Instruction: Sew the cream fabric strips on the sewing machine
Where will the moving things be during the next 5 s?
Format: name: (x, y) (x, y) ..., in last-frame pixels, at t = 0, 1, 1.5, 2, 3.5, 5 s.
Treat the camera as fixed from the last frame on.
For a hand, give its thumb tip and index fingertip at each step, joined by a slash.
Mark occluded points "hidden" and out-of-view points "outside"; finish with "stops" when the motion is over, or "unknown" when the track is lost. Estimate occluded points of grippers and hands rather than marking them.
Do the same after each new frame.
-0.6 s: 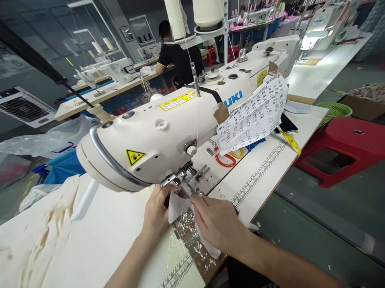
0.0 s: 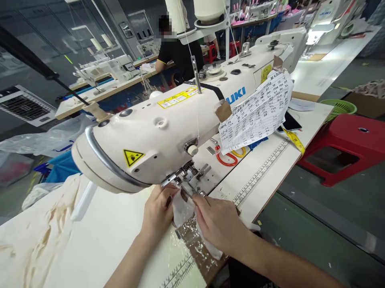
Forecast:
wooden-handled awl: hidden hidden (253, 243) hidden (210, 213) hidden
sheer cream fabric strip: (189, 214) (228, 239) (230, 242) (224, 245) (203, 237) (183, 215)
left hand: (177, 193)/(177, 194) (181, 208)/(190, 191) (177, 206)/(188, 189) (178, 206)/(187, 189) (178, 206)/(188, 195) (172, 191)/(177, 191)

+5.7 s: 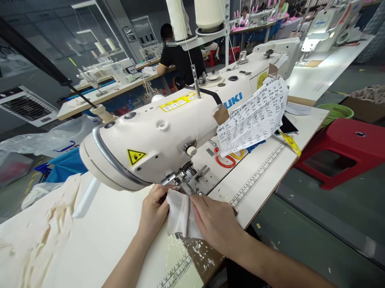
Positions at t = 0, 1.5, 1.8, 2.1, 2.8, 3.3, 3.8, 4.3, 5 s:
wooden-handled awl: hidden hidden hidden hidden (225, 236) (219, 227) (212, 218) (204, 216) (203, 214)
sheer cream fabric strip: (182, 214) (181, 213) (182, 213) (182, 213) (202, 233) (209, 235) (206, 227) (199, 218) (190, 216)
left hand: (173, 192)/(176, 193) (171, 191)/(172, 190) (170, 190)/(172, 190) (170, 193)/(179, 191) (179, 208)/(187, 191) (186, 207)/(187, 188) (190, 212)/(189, 191) (191, 214)/(192, 194) (175, 203)/(183, 188)
right hand: (196, 207)/(191, 201) (199, 211)/(190, 201) (200, 209)/(190, 201) (198, 206)/(189, 195) (234, 241)/(218, 230) (230, 228)/(215, 222) (222, 221)/(207, 214) (215, 219)/(201, 215) (207, 220)/(197, 214)

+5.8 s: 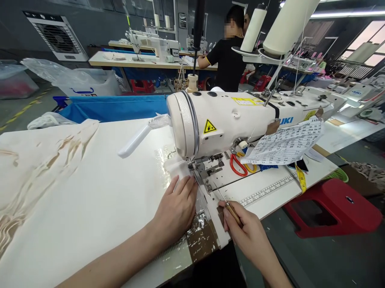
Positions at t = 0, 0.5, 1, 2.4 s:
sheer cream fabric strip: (186, 178) (180, 171) (177, 166) (173, 153)
left hand: (194, 198)/(198, 184) (196, 201)/(199, 185) (196, 198)/(198, 181) (188, 185)/(193, 173)
right hand: (225, 209)/(217, 208) (225, 209)/(217, 206) (228, 208)/(223, 196) (203, 206)/(194, 193)

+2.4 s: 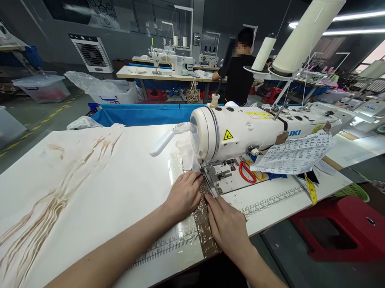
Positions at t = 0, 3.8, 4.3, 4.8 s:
sheer cream fabric strip: hidden (234, 233) (241, 240) (236, 238)
left hand: (200, 186)/(204, 176) (205, 190)/(203, 175) (207, 195)/(208, 182) (208, 195)/(209, 183)

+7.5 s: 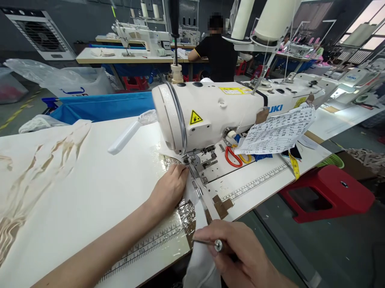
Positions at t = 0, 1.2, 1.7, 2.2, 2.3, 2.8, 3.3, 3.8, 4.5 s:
wooden-handled awl: (217, 245) (203, 180) (202, 180) (204, 204) (214, 228) (224, 244) (231, 230) (226, 230) (215, 207)
sheer cream fabric strip: (199, 220) (188, 187) (187, 189) (192, 198) (203, 220) (215, 229) (217, 232) (210, 232) (203, 222)
left hand: (183, 176)/(189, 171) (178, 170)/(180, 170) (177, 169)/(179, 171) (182, 176)/(189, 174) (182, 177)/(189, 175) (179, 183)/(191, 173) (177, 180)/(189, 172) (178, 181)/(191, 172) (177, 177)/(190, 169)
right hand: (211, 247)/(195, 235) (198, 189)/(194, 183) (199, 190)/(194, 184) (210, 211)/(203, 206) (220, 234)/(211, 233) (231, 252)/(218, 245) (227, 231)/(218, 230) (220, 236)/(211, 237) (216, 213)/(207, 211)

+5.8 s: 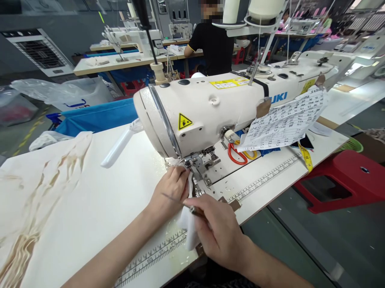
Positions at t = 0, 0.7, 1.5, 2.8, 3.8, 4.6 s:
wooden-handled awl: (192, 210) hidden hidden (208, 209) (216, 214) (206, 205)
sheer cream fabric strip: (191, 218) (188, 199) (186, 198) (195, 216) (206, 220) (203, 212)
left hand: (187, 180)/(192, 174) (182, 171)/(185, 173) (179, 172)/(184, 173) (183, 182)/(193, 177) (191, 188)/(194, 173) (193, 197)/(197, 179)
right hand: (197, 215)/(183, 206) (205, 193)/(200, 184) (202, 192)/(197, 185) (215, 217)/(207, 208) (227, 221)/(215, 216) (217, 212)/(208, 206)

